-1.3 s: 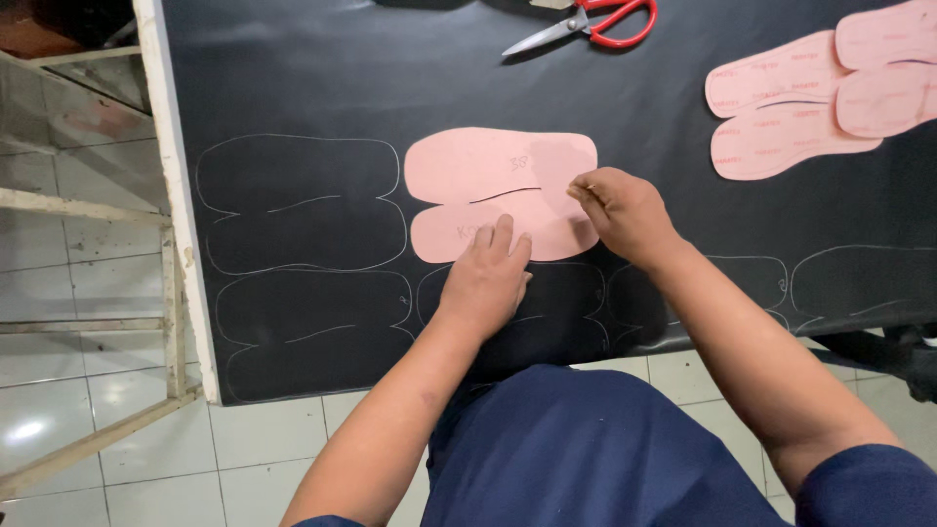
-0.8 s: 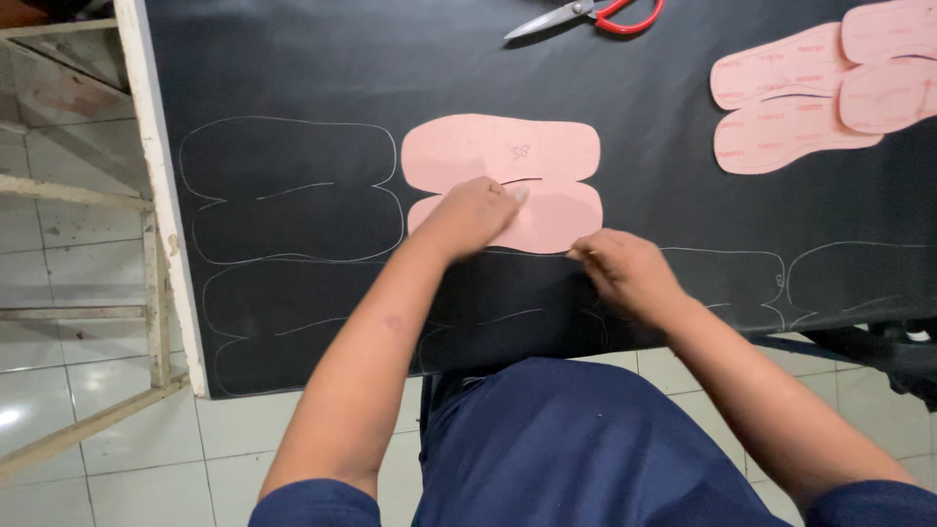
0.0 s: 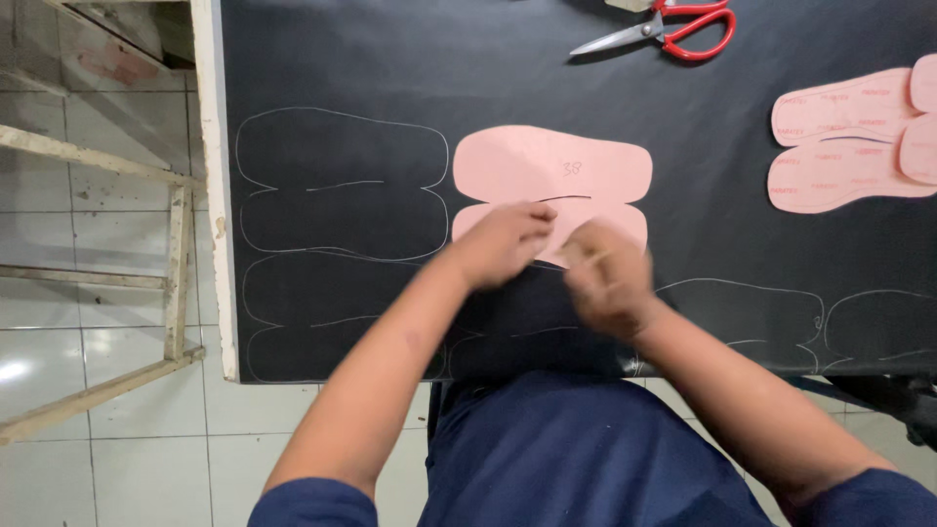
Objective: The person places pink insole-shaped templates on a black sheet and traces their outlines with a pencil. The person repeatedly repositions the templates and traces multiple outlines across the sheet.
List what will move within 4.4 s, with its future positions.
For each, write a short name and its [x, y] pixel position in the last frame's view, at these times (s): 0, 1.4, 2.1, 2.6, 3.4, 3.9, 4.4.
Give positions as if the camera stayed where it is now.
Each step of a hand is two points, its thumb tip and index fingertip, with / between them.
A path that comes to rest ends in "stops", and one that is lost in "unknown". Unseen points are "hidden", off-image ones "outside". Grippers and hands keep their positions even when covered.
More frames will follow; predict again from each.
plain pink double-insole template with handwriting: [552, 198] [546, 197] [882, 255] [895, 215] [724, 209] [732, 211] [731, 212]
thin yellow pencil: hidden [643, 217] outside outside [839, 244] stops
pink double-insole template with red print: [852, 141] [852, 141] [821, 142] [836, 68] [874, 43] stops
pink double-insole template with red print and pen marks: [922, 120] [922, 120] outside outside outside stops
left hand: [544, 236]/[553, 219] [541, 260]/[540, 223] [539, 255]/[524, 211] [674, 296]/[673, 259] [638, 273]/[620, 237] [644, 269]/[630, 242] [642, 269]/[633, 242]
right hand: [567, 259]/[569, 254] [624, 237]/[615, 239] outside outside [813, 253]/[813, 235] [803, 255]/[809, 234] [802, 253]/[810, 229]

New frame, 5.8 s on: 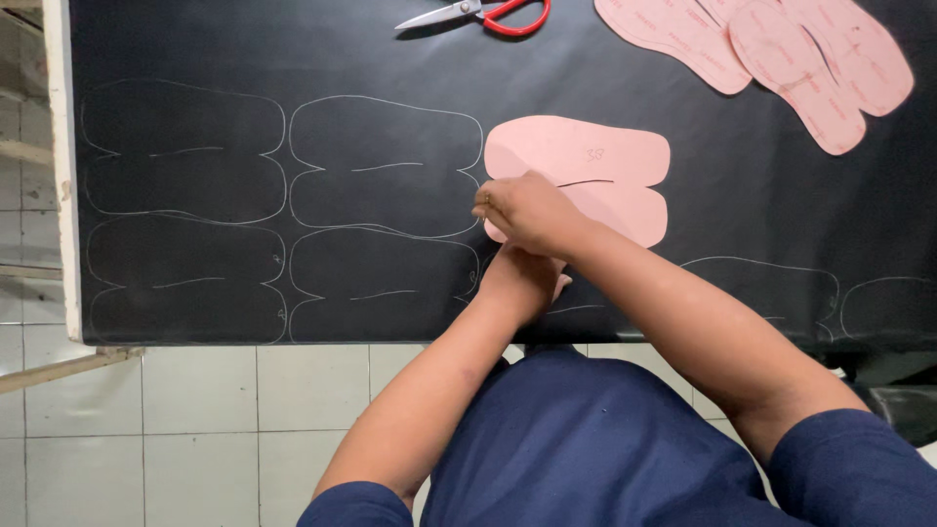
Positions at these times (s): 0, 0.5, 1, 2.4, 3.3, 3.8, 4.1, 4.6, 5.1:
plain pink double-insole template with handwriting: [577, 183] [578, 181] [574, 185] [576, 186] [577, 183] [576, 183] [576, 183] [627, 210] [924, 128]
thin yellow pencil: [482, 209] [499, 161] hidden [603, 245] [606, 191] [613, 184] hidden hidden hidden
pink double-insole template with red print and pen marks: [821, 60] [821, 60] [821, 60] [821, 60] [821, 60] [821, 60] [821, 60] [821, 60] [826, 33]
left hand: [566, 283]/[562, 250] [561, 282]/[574, 234] [564, 279]/[575, 234] [573, 186]/[562, 216] [537, 244]/[560, 222] [538, 246]/[558, 224] [537, 246]/[557, 222] [533, 241]/[530, 195] [527, 239]/[520, 195]
right hand: [471, 208]/[477, 203] [491, 159]/[491, 158] [571, 99]/[577, 98] [594, 249]/[597, 242] [596, 192]/[589, 188] [612, 182]/[615, 181] [681, 189]/[671, 190] [711, 242]/[702, 249] outside

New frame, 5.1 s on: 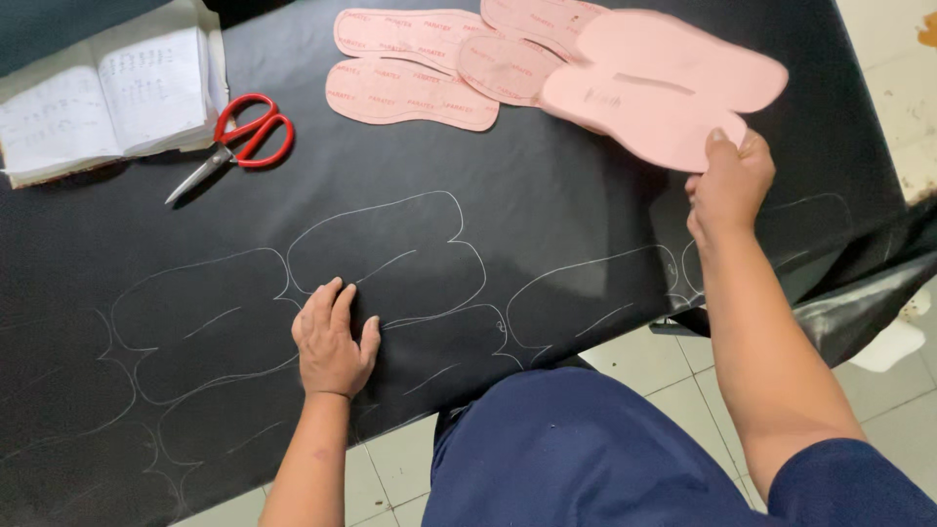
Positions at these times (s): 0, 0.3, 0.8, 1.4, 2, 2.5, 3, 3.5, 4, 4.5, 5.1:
plain pink double-insole template with handwriting: [662, 88] [659, 187] [599, 163] [555, 204] stops
thin yellow pencil: hidden hidden hidden [660, 192] [659, 189] [654, 189] [649, 187] [571, 221] [485, 258] [478, 216] [588, 127]
pink double-insole template with red print and pen marks: [536, 44] [549, 54] [553, 29] stops
left hand: [375, 322]/[350, 287] [375, 324]/[351, 290] [393, 308]/[367, 282] [498, 285]/[479, 264] [500, 286]/[483, 268] [502, 287]/[483, 269] [497, 293]/[494, 275] [597, 301]/[581, 244] [589, 295]/[578, 270] [589, 288]/[587, 241] [587, 289]/[588, 245]
right hand: [719, 127]/[711, 126] [753, 211]/[743, 195] [684, 172]/[682, 151] [631, 211]/[638, 188] [631, 208]/[636, 184] [631, 208]/[639, 183] [627, 212]/[642, 188] [557, 204]/[554, 204] [480, 261]/[483, 256] [478, 220]/[480, 218] [584, 122]/[587, 120]

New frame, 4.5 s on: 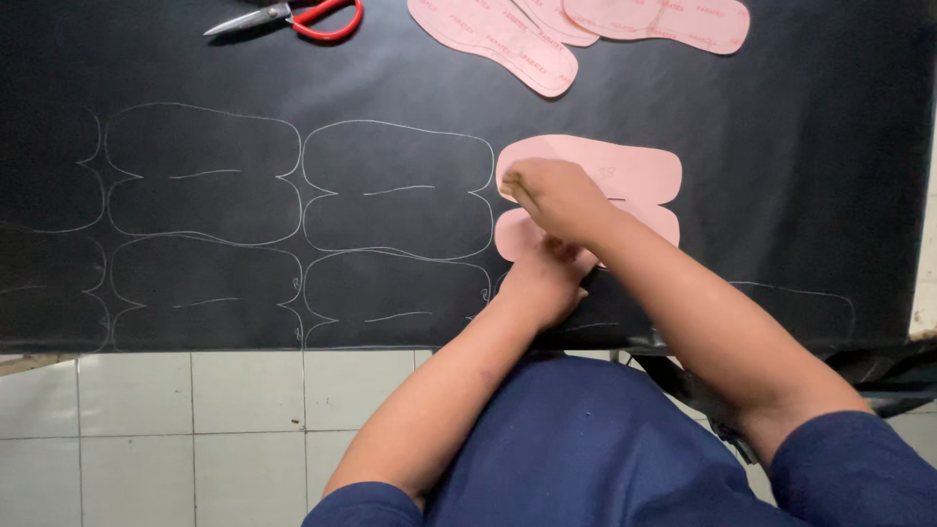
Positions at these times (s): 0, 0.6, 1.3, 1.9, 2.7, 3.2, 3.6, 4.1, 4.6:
plain pink double-insole template with handwriting: [589, 199] [586, 202] [588, 204] [588, 204] [586, 202] [586, 202] [585, 203] [594, 213] [759, 227]
thin yellow pencil: [508, 181] [648, 141] [692, 220] [582, 268] [614, 219] [590, 210] [676, 234] [777, 262] [874, 289]
left hand: [581, 295]/[599, 249] [579, 295]/[598, 254] [583, 293]/[595, 257] [597, 203]/[582, 233] [551, 263]/[578, 251] [551, 267]/[576, 249] [551, 271]/[575, 247] [556, 267]/[572, 230] [667, 277]/[659, 231]
right hand: [506, 185]/[509, 185] [646, 134]/[650, 134] [689, 219]/[685, 218] [575, 273]/[579, 266] [618, 215]/[612, 214] [588, 208]/[587, 207] [687, 205]/[682, 205] [663, 261]/[665, 264] [837, 276]/[850, 270]

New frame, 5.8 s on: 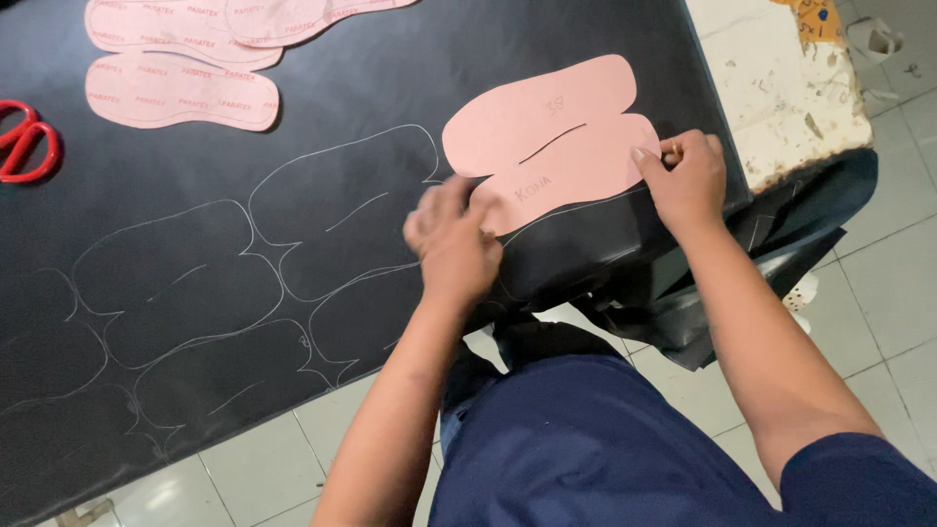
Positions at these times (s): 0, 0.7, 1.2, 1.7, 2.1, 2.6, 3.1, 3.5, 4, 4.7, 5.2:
plain pink double-insole template with handwriting: [550, 145] [556, 141] [554, 139] [549, 141] [553, 142] [550, 144] [554, 143] [554, 140] [553, 139] [549, 140] [521, 149]
thin yellow pencil: [669, 157] [468, 209] [476, 165] [566, 107] [640, 59] [667, 129] [567, 209] [486, 225] [556, 148] [654, 138] [681, 108]
left hand: [487, 246]/[489, 209] [562, 242]/[566, 216] [554, 230]/[556, 213] [549, 234]/[549, 196] [549, 236]/[550, 196] [552, 222]/[550, 206] [556, 154]/[543, 182] [534, 140]/[536, 178] [533, 226]/[540, 188] [530, 221]/[517, 186] [465, 222]/[462, 231]
right hand: [637, 154]/[665, 154] [465, 210]/[474, 208] [468, 165]/[471, 161] [490, 74]/[495, 73] [639, 55]/[639, 53] [670, 125]/[669, 126] [573, 213]/[569, 206] [491, 233]/[479, 222] [550, 147]/[547, 146] [664, 105]/[641, 130] [671, 92]/[648, 105]

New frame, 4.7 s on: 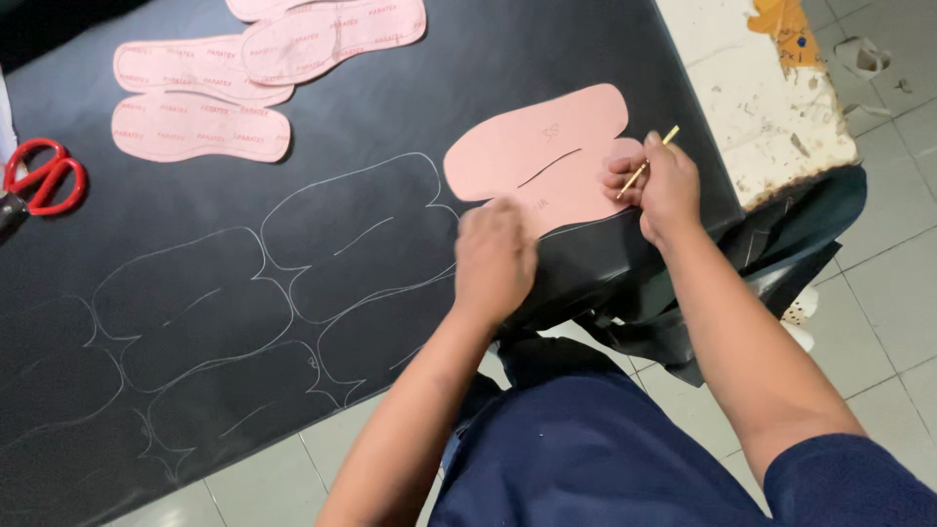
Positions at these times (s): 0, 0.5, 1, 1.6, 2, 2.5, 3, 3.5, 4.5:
plain pink double-insole template with handwriting: [546, 167] [520, 176] [359, 232] [355, 235] [351, 235] [271, 269] [218, 317] [219, 320] [219, 339]
thin yellow pencil: [647, 162] [672, 134] [656, 106] [673, 142] [681, 162] [620, 175] [462, 161] [476, 165] [479, 224]
left hand: [530, 243]/[517, 210] [467, 246]/[464, 253] [317, 309]/[322, 312] [313, 309]/[317, 311] [308, 310]/[313, 312] [254, 357]/[266, 356] [221, 401]/[229, 399] [218, 404]/[229, 400] [227, 423]/[232, 415]
right hand: [655, 131]/[635, 155] [661, 119]/[641, 132] [639, 99]/[627, 108] [661, 137]/[651, 145] [664, 157]/[655, 164] [600, 174]/[591, 173] [446, 163]/[444, 160] [459, 166]/[458, 167] [460, 228]/[459, 229]

